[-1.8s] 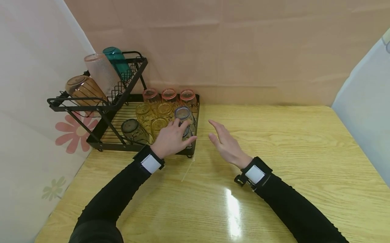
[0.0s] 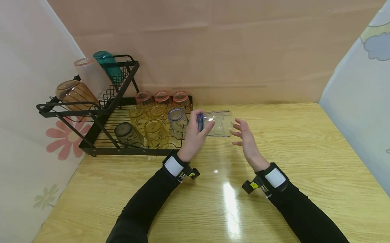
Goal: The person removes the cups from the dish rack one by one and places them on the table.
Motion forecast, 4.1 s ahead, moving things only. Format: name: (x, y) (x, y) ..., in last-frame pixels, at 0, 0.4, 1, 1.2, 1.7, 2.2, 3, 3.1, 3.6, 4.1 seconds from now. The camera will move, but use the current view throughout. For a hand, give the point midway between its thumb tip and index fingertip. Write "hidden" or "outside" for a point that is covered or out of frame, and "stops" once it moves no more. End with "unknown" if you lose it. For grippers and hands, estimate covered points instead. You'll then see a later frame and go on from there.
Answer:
clear blue glass cup: (215, 124) (233, 128) (239, 131) (244, 130) (257, 118) (241, 114) (223, 115) (223, 115) (227, 114) (227, 114)
left hand: (213, 116) (232, 121) (232, 127) (218, 130) (196, 129) (184, 119) (182, 105) (183, 104) (189, 108) (190, 112)
right hand: (242, 120) (250, 117) (254, 120) (258, 117) (265, 106) (244, 105) (225, 108) (224, 107) (232, 90) (247, 93)

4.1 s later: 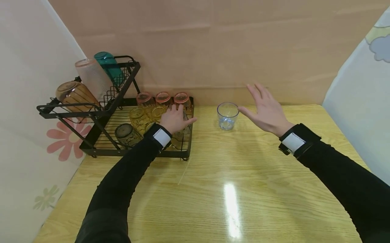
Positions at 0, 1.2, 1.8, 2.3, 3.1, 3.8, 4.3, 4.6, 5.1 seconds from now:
clear blue glass cup: (180, 123) (182, 115) (205, 116) (240, 122) (281, 128) (266, 140) (265, 135) (264, 127) (260, 120)
left hand: (191, 113) (188, 108) (209, 106) (241, 112) (281, 118) (248, 140) (216, 123) (204, 106) (197, 93)
right hand: (248, 95) (251, 138) (247, 131) (266, 127) (296, 117) (277, 126) (267, 124) (266, 117) (261, 110)

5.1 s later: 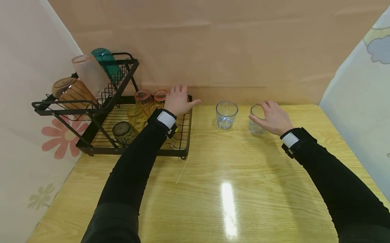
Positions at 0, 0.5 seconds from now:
clear blue glass cup: (258, 119) (250, 117)
left hand: (196, 92) (190, 86)
right hand: (259, 110) (251, 110)

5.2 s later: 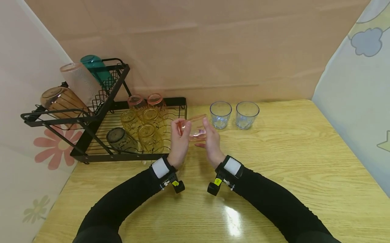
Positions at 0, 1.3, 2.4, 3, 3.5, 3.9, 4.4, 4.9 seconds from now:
pink glass cup: (194, 129) (253, 136) (275, 118) (271, 117) stops
left hand: (190, 121) (213, 139) (239, 120) (249, 114) (243, 108) (228, 106) (198, 115) (168, 122)
right hand: (205, 121) (254, 127) (278, 111) (274, 110) (272, 105) (265, 100) (251, 104) (235, 117)

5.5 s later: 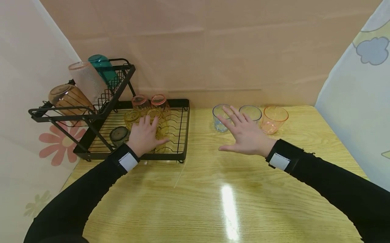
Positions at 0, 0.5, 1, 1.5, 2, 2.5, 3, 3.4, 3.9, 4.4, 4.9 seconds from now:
yellow glass cup: (152, 138) (152, 138) (151, 139) (152, 129) (161, 125) (172, 119) (187, 126) (200, 128) (233, 135) (271, 133) (295, 130)
left hand: (164, 129) (165, 130) (164, 131) (161, 123) (162, 114) (167, 110) (183, 118) (195, 118) (195, 135) (185, 135) (166, 137)
right hand: (222, 132) (205, 142) unknown

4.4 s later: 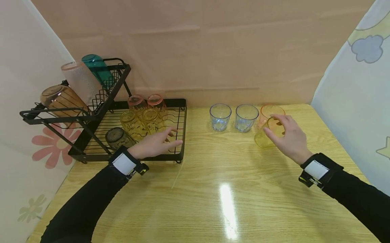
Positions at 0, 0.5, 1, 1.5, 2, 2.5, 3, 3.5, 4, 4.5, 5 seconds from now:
yellow glass cup: (268, 133) (292, 130) (298, 121) (295, 119) (293, 120) (291, 120) (296, 120) stops
left hand: (182, 135) (163, 137) (147, 125) (149, 107) (160, 100) (161, 94) (158, 99) (158, 107) (159, 110) stops
right hand: (273, 122) (295, 120) (303, 110) (300, 105) (299, 107) (301, 102) (289, 83) (259, 88) (235, 96) (212, 108) (192, 116)

